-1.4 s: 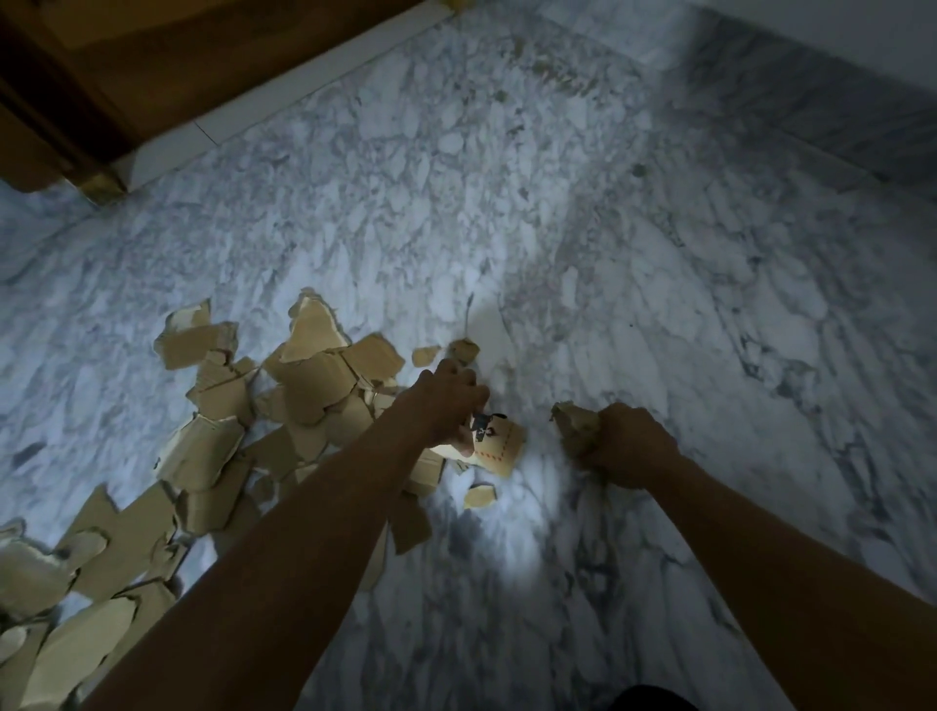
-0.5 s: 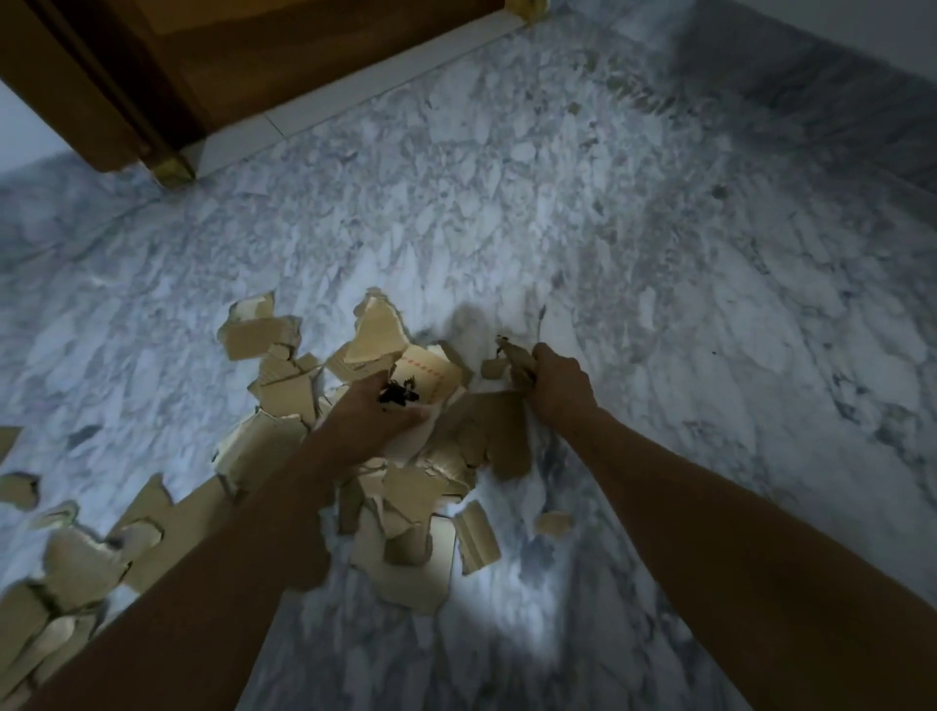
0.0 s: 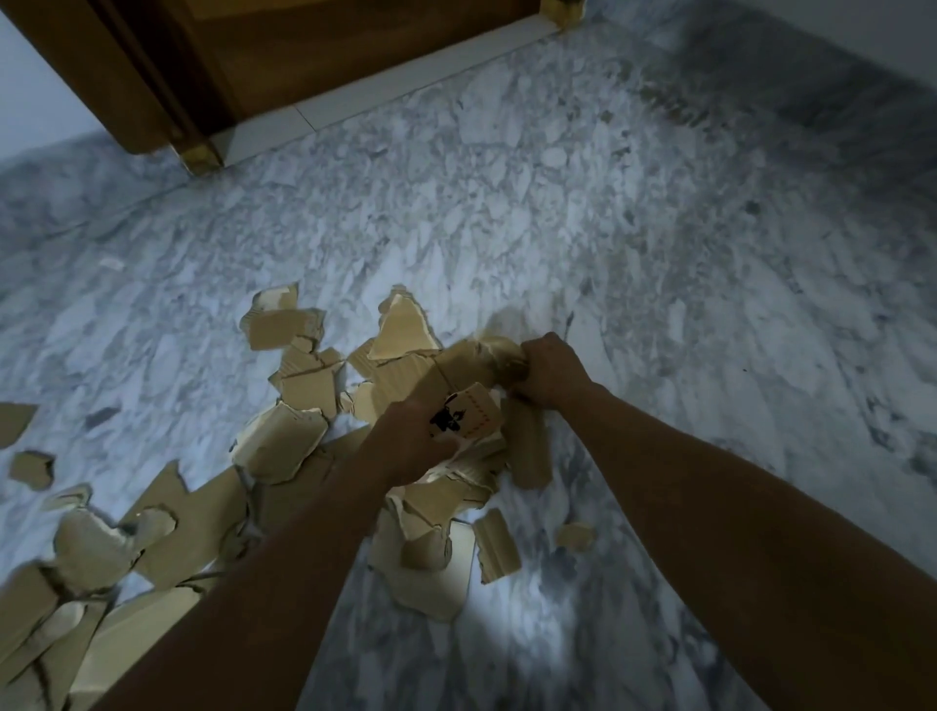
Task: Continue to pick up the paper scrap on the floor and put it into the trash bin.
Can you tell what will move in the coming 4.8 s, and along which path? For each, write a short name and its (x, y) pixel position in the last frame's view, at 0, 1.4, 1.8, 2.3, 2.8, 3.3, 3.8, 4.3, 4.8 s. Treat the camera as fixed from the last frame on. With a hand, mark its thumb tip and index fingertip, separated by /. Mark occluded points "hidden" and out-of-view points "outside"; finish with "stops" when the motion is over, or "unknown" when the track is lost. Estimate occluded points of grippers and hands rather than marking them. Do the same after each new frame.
bunch of cardboard scraps with black and red print: (468, 416) (518, 584) (519, 592) (509, 584) (448, 489) (453, 508) (407, 488) (369, 488) (428, 454)
bunch of brown cardboard scraps: (501, 361) (544, 530) (517, 417) (430, 437) (547, 407) (553, 414) (455, 434) (446, 438) (563, 433)
left hand: (456, 437)/(451, 405) (469, 596)/(496, 545) (477, 568)/(496, 536) (471, 573)/(474, 554) (430, 534)/(417, 500) (446, 542)/(432, 493) (401, 512)/(385, 472) (359, 507)/(343, 479) (424, 493)/(407, 469)
right hand: (507, 387)/(525, 374) (572, 560)/(568, 524) (505, 469)/(524, 460) (446, 458)/(452, 440) (563, 441)/(579, 438) (554, 457)/(565, 446) (465, 463)/(484, 426) (473, 464)/(474, 423) (577, 458)/(594, 435)

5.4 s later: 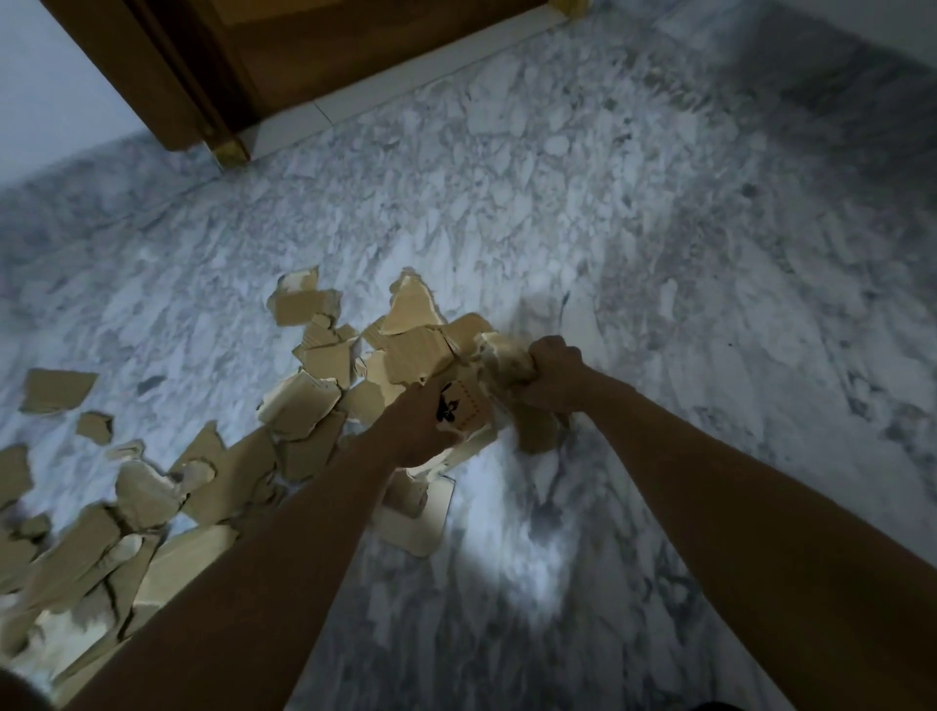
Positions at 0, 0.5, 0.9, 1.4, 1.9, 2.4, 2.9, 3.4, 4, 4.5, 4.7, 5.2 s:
bunch of cardboard scraps with black and red print: (461, 409) (368, 429) (392, 465) (440, 445) (369, 359) (314, 388) (310, 368) (475, 333) (399, 334) (306, 287) (314, 286) (290, 279)
bunch of brown cardboard scraps: (505, 362) (480, 391) (488, 404) (528, 394) (479, 325) (388, 324) (382, 309) (548, 321) (444, 262) (408, 296) (408, 292) (389, 254)
left hand: (473, 436)/(462, 365) (357, 458)/(353, 411) (368, 482)/(368, 462) (421, 466)/(425, 430) (368, 391)/(351, 340) (304, 414)/(304, 373) (313, 396)/(299, 377) (473, 352)/(459, 330) (407, 351)/(372, 305) (310, 310)/(293, 283) (316, 309)/(314, 263) (298, 291)/(271, 290)
right hand: (506, 393)/(530, 365) (493, 419)/(500, 384) (508, 414)/(507, 388) (536, 403)/(552, 397) (457, 373)/(491, 354) (382, 346)/(415, 335) (380, 336)/(389, 294) (548, 323)/(563, 314) (427, 283)/(460, 280) (391, 298)/(425, 289) (395, 292)/(426, 284) (367, 270)/(392, 263)

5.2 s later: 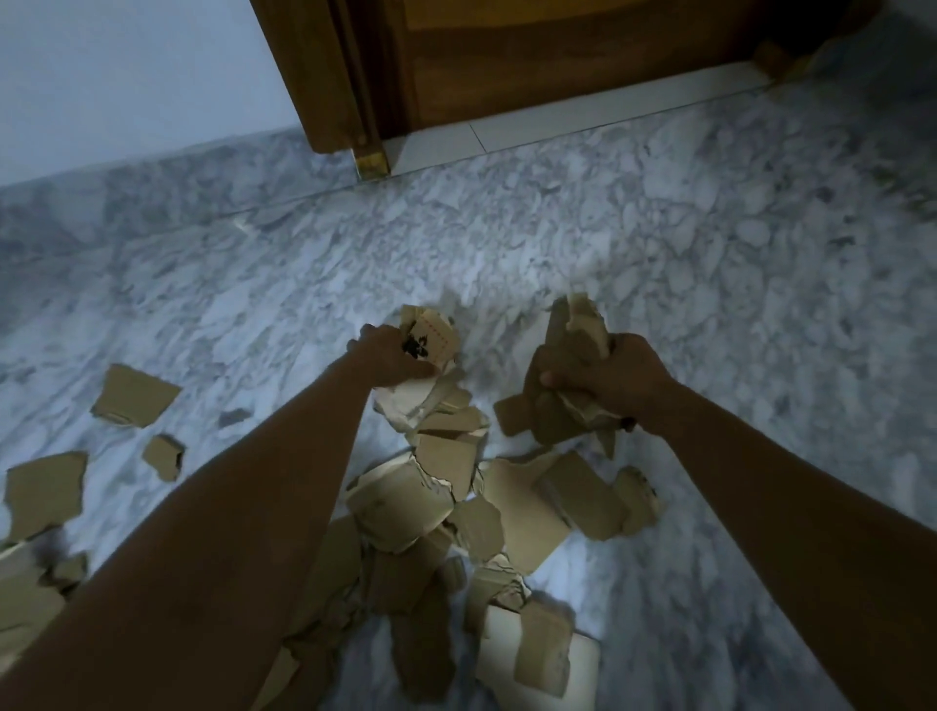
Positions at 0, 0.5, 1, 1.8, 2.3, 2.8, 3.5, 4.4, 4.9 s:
bunch of cardboard scraps with black and red print: (427, 346) (435, 354) (430, 337) (484, 404) (597, 506) (623, 520) outside hidden hidden
bunch of brown cardboard scraps: (574, 364) (505, 415) (539, 386) (562, 491) (730, 488) (753, 509) outside hidden hidden
left hand: (436, 365)/(401, 351) (448, 381)/(411, 354) (445, 355)/(422, 343) (498, 443)/(477, 403) (594, 554)/(566, 503) (637, 561)/(604, 497) outside unknown
right hand: (544, 378)/(570, 371) (510, 432)/(508, 396) (526, 402)/(550, 367) (564, 510)/(580, 486) (725, 490)/(758, 468) (739, 514)/(784, 500) outside unknown

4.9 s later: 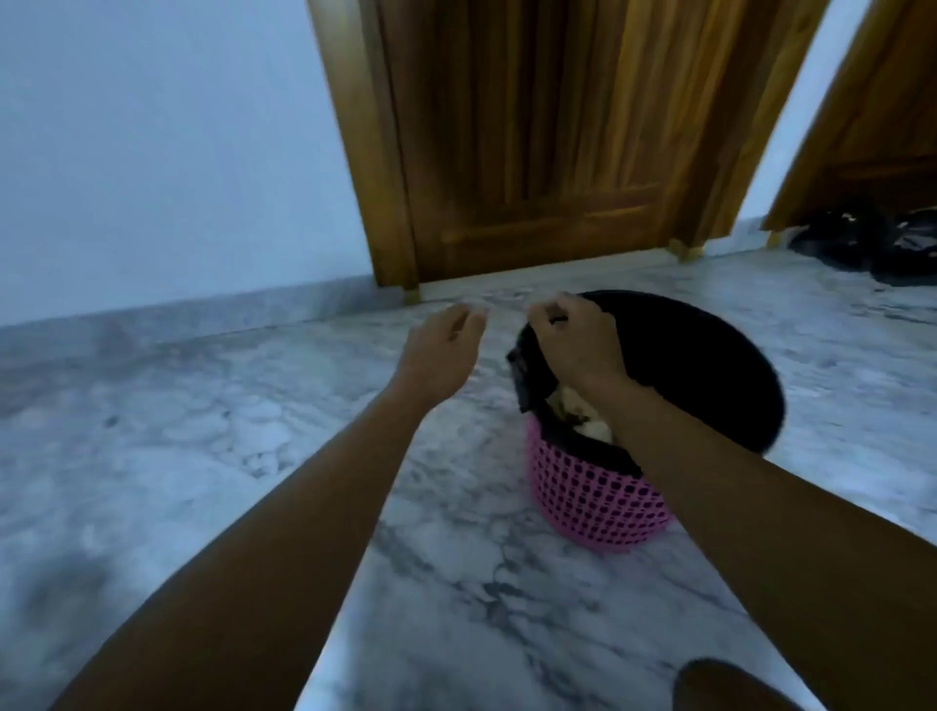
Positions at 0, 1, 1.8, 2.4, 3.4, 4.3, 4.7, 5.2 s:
right hand: (528, 305)/(536, 320) outside outside outside outside outside outside outside

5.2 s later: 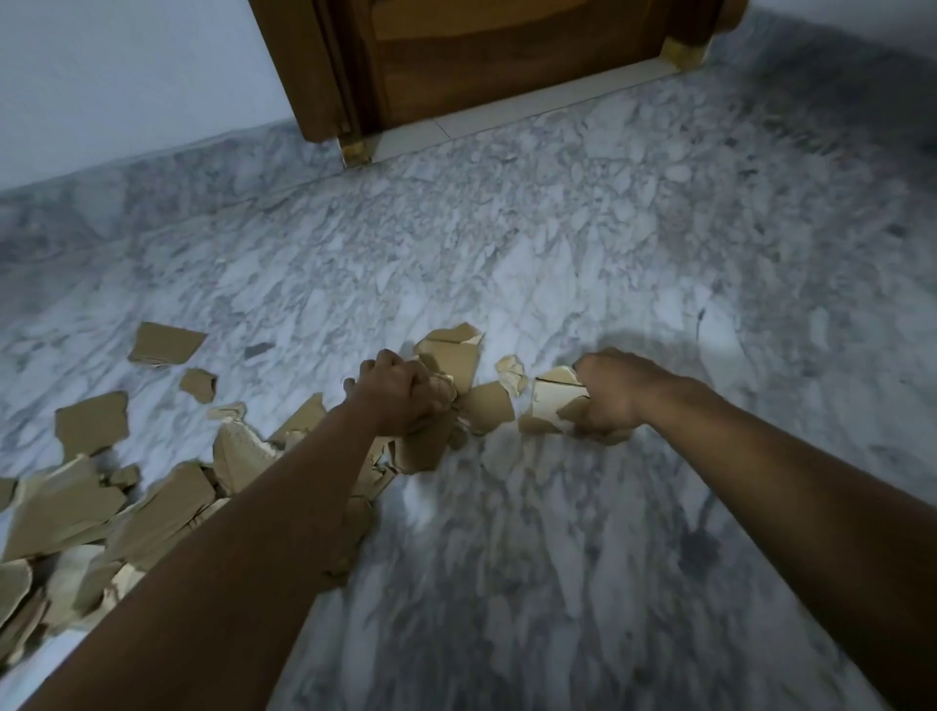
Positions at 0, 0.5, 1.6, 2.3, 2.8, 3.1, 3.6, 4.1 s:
stack of cream and brown cardboard scraps: (558, 399) (561, 369) (564, 347) (512, 358) (541, 351) (477, 397) (520, 365) (453, 414)
bunch of small torn cardboard scraps: (433, 393) (419, 381) (448, 361) (440, 340) (464, 338) (401, 325) (399, 395) (392, 400)
left hand: (445, 404)/(428, 391) (417, 384)/(396, 358) (452, 377)/(433, 343) (460, 348)/(436, 343) (479, 347)/(458, 318) (412, 340)/(395, 308) (392, 428)/(392, 403) (387, 427)/(373, 403)
right hand: (570, 434)/(577, 401) (559, 393)/(582, 356) (535, 370)/(553, 352) (502, 371)/(514, 355) (543, 381)/(557, 364) (482, 419)/(486, 393) (517, 387)/(519, 344) (450, 435)/(477, 408)

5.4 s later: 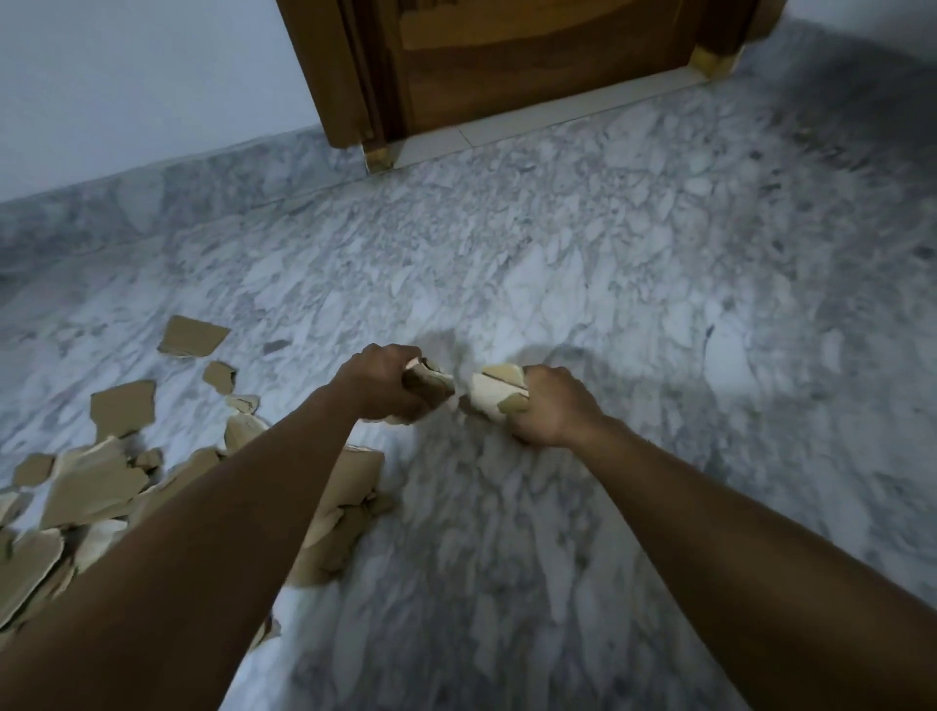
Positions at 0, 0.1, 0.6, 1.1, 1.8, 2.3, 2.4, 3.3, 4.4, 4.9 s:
stack of cream and brown cardboard scraps: (498, 393) (523, 371) (401, 381) (400, 397) (401, 382) (275, 544) (260, 558) (457, 438) (354, 450) (368, 418)
bunch of small torn cardboard scraps: (425, 386) (415, 361) (252, 434) (332, 488) (218, 436) (145, 521) (128, 533) (315, 530) (221, 551) (316, 552)
left hand: (425, 407)/(419, 381) (420, 388)/(410, 363) (248, 473)/(233, 445) (326, 520)/(332, 470) (239, 445)/(210, 399) (168, 533)/(133, 520) (158, 540)/(117, 530) (333, 545)/(320, 501) (233, 580)/(230, 540) (315, 579)/(323, 517)
right hand: (506, 411)/(513, 383) (516, 396)/(540, 364) (391, 403)/(419, 373) (377, 411)/(416, 382) (389, 407)/(414, 374) (276, 575)/(303, 524) (272, 575)/(290, 532) (442, 454)/(452, 413) (337, 472)/(365, 411) (353, 441)/(370, 414)

